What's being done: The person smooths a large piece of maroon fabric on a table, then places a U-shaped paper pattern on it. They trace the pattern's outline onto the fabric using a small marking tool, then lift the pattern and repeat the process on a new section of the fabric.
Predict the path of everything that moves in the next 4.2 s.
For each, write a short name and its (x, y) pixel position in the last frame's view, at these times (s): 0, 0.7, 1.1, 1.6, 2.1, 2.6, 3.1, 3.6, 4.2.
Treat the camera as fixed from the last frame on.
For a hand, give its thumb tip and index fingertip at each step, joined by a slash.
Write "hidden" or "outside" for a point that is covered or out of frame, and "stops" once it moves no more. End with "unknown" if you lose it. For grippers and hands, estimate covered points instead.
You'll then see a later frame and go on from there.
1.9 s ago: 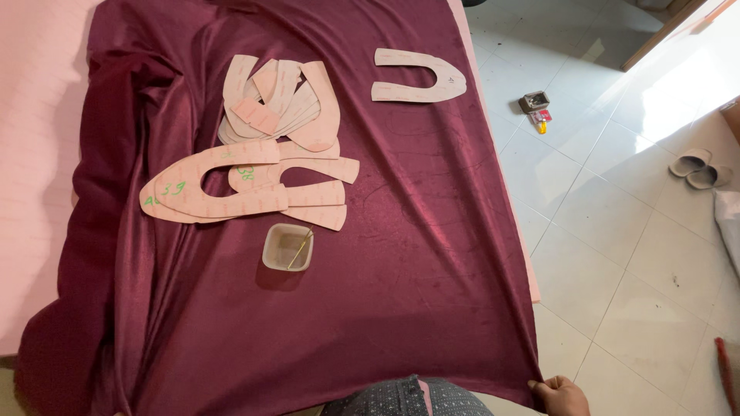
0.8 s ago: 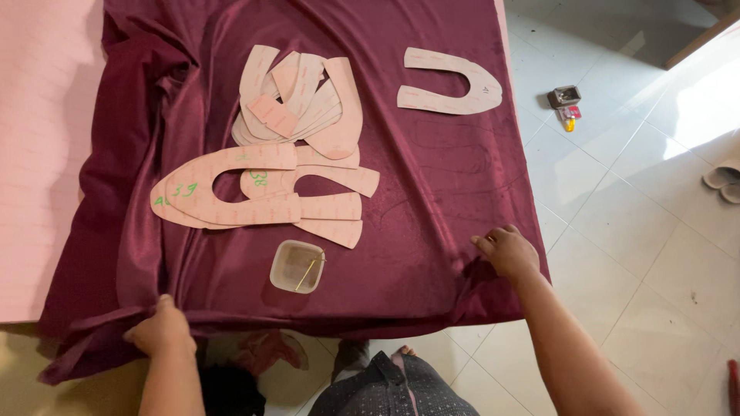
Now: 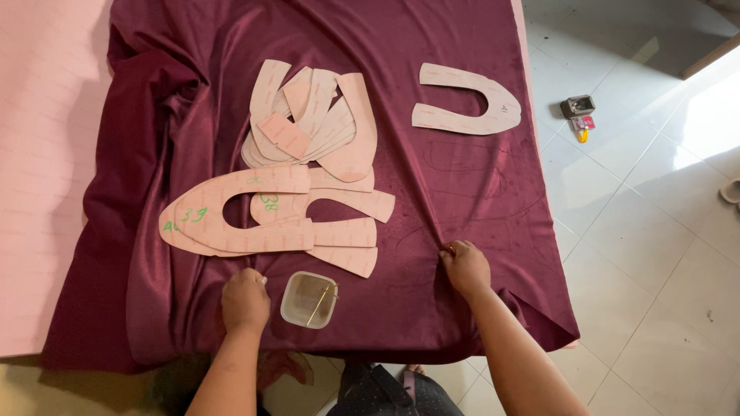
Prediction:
small clear plastic container: (309, 300) (309, 300) (309, 300) (309, 300) (309, 300) (304, 336) (276, 234) (258, 201) (258, 201)
stack of pink patterns with green numbers: (273, 214) (273, 214) (273, 214) (273, 214) (273, 214) (273, 214) (287, 262) (264, 243) (248, 246)
left hand: (263, 276)/(258, 278) (250, 300)/(244, 282) (246, 302)/(239, 283) (248, 309)/(236, 289) (245, 316)/(230, 298) (290, 332)/(272, 311) (257, 237)/(248, 224) (245, 264)/(230, 252) (199, 315)/(179, 319)
right hand: (443, 250)/(446, 245) (439, 279)/(446, 276) (511, 266)/(541, 258) (524, 315)/(536, 321) (527, 325)/(539, 337) (463, 302)/(472, 288) (367, 324)/(371, 283) (368, 261)/(374, 247) (555, 281)/(564, 291)

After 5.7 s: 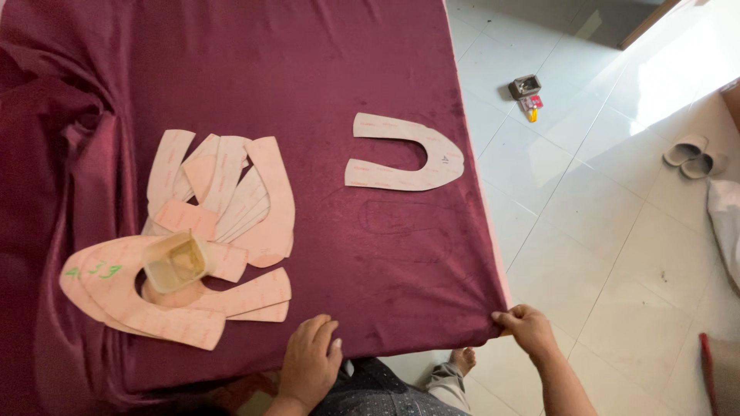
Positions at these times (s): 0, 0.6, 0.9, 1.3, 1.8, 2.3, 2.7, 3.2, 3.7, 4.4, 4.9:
maroon fabric: (254, 185) (306, 186) (307, 154) (307, 154) (307, 154) (326, 123) (330, 121) (335, 112) (343, 110) (351, 105) (353, 92)
left hand: (338, 343)/(332, 323) (431, 288)/(403, 265) (425, 295)/(397, 272) (449, 279)/(416, 277) (473, 269)/(474, 307) (458, 318)/(460, 340) (445, 314)/(439, 342) (480, 323)/(472, 343) (452, 235)/(431, 254) (460, 202)/(433, 213) (458, 200)/(433, 216)
right hand: (495, 312)/(504, 321) (552, 250)/(540, 246) (533, 194)/(521, 193) (513, 133)/(507, 130) (439, 73)/(423, 65) (422, 106)/(407, 100) (424, 111)/(415, 104) (427, 108)/(407, 101) (434, 95)/(411, 87) (413, 49)/(400, 33) (413, 13)/(406, 3)

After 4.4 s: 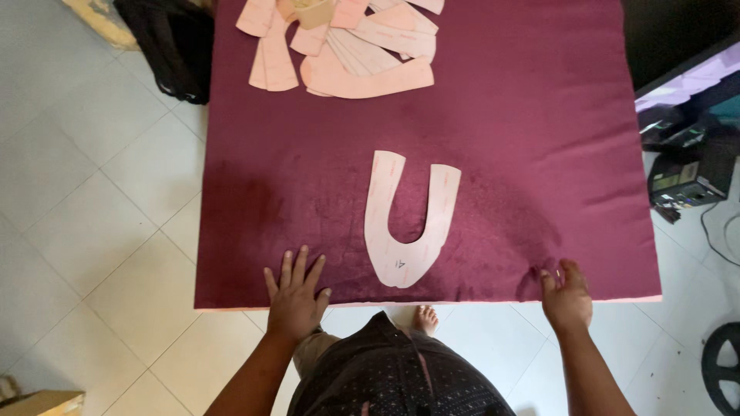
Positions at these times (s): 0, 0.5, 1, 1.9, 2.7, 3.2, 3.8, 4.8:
maroon fabric: (422, 144) (440, 139) (474, 141) (488, 139) (446, 160) stops
U-shaped paper pattern marked 41: (402, 255) (402, 255) (402, 255) (402, 255) (410, 260) (457, 267) (430, 277) (429, 278)
thin marking tool: hidden hidden hidden hidden (446, 242) (457, 247) (472, 252) (471, 251)
left hand: (329, 290)/(320, 257) (335, 292)/(320, 259) (334, 294)/(317, 260) (344, 299)/(337, 262) (376, 303)/(379, 267) (369, 286)/(371, 265) (391, 279)/(387, 245) (387, 278)/(386, 247)
right hand: (540, 266)/(565, 252) (596, 272)/(616, 270) (656, 268)/(655, 280) (573, 180)/(588, 171) (434, 243)/(439, 250) (490, 255)/(496, 246) (455, 258)/(476, 247) (452, 260)/(472, 251)

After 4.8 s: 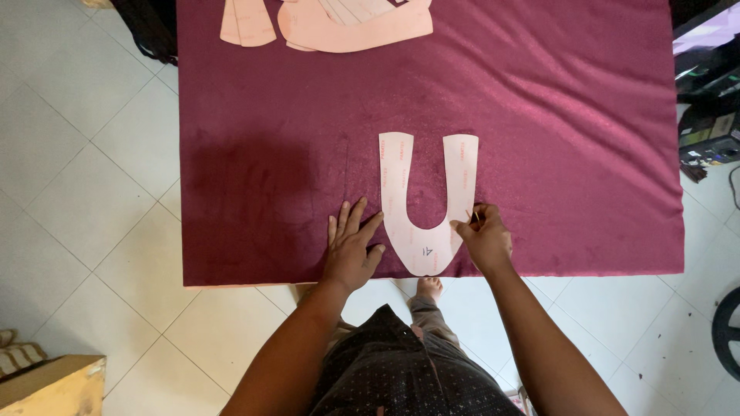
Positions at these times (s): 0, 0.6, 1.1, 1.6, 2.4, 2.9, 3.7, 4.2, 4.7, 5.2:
thin marking tool: (473, 215) (471, 216) (470, 215) (472, 215) (472, 215) (406, 214) (390, 214) (387, 174) (389, 157) (390, 139)
left hand: (383, 246)/(381, 213) (381, 247)/(380, 213) (382, 248)/(382, 214) (384, 246)/(381, 213) (404, 247)/(399, 205) (417, 270)/(395, 206) (409, 262)/(404, 240) (406, 247)/(407, 225) (408, 232)/(405, 200) (398, 237)/(402, 197)
right hand: (452, 224)/(474, 215) (451, 225)/(473, 216) (452, 225)/(474, 215) (452, 225)/(474, 218) (456, 225)/(478, 213) (404, 196)/(403, 195) (394, 211)/(391, 210) (393, 173)/(393, 170) (394, 157)/(394, 155) (394, 139)/(397, 137)

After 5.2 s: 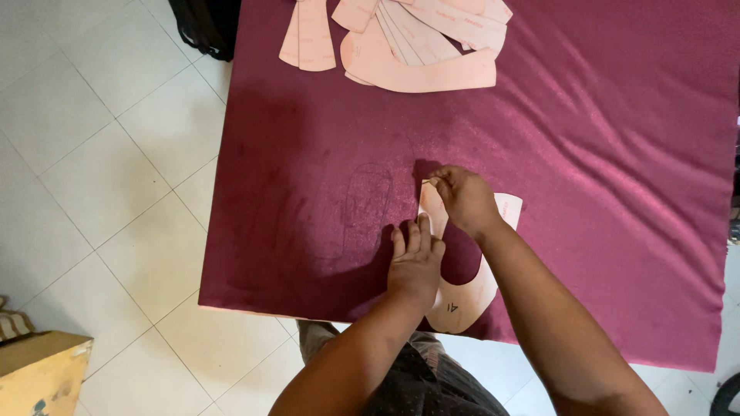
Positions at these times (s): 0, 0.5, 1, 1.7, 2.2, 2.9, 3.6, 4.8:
thin marking tool: (429, 180) (433, 177) (451, 189) (455, 188) (461, 192) (455, 196) (455, 202) (441, 285)
left hand: (421, 280)/(430, 238) (419, 263)/(432, 220) (414, 275)/(433, 220) (418, 294)/(434, 223) (418, 298)/(434, 222) stops
right hand: (434, 182)/(436, 179) (435, 179)/(438, 174) (451, 193)/(450, 187) (455, 190)/(455, 188) (464, 198)/(465, 193) (454, 203)/(455, 200) (457, 210)/(457, 204) (444, 300)/(442, 283)

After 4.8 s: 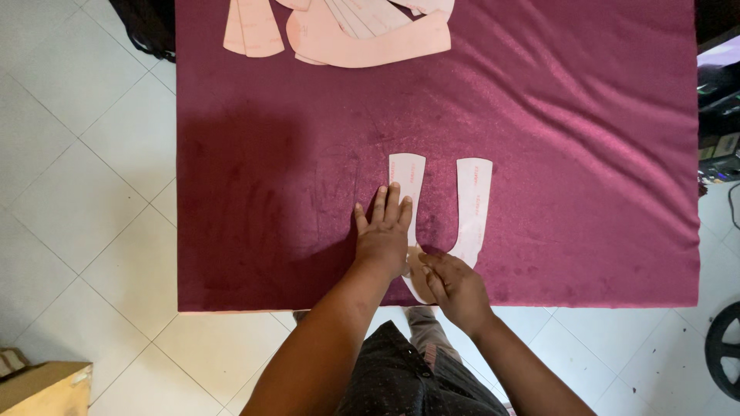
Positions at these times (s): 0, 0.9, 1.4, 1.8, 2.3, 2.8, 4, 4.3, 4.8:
thin marking tool: (422, 258) (413, 242) (419, 245) (457, 251) (462, 247) (461, 250) (460, 189) (463, 214) (462, 180)
left hand: (406, 276)/(407, 195) (404, 276)/(407, 196) (405, 279)/(405, 196) (398, 247)/(405, 194) (393, 257)/(405, 197) (395, 265)/(404, 196) (395, 241)/(397, 209) (410, 251)/(413, 203) (419, 274)/(456, 214)
right hand: (426, 271)/(423, 255) (417, 250)/(416, 240) (430, 257)/(424, 243) (465, 262)/(466, 257) (474, 255)/(472, 250) (469, 252)/(465, 248) (469, 197)/(467, 192) (472, 218)/(470, 211) (472, 187)/(469, 181)

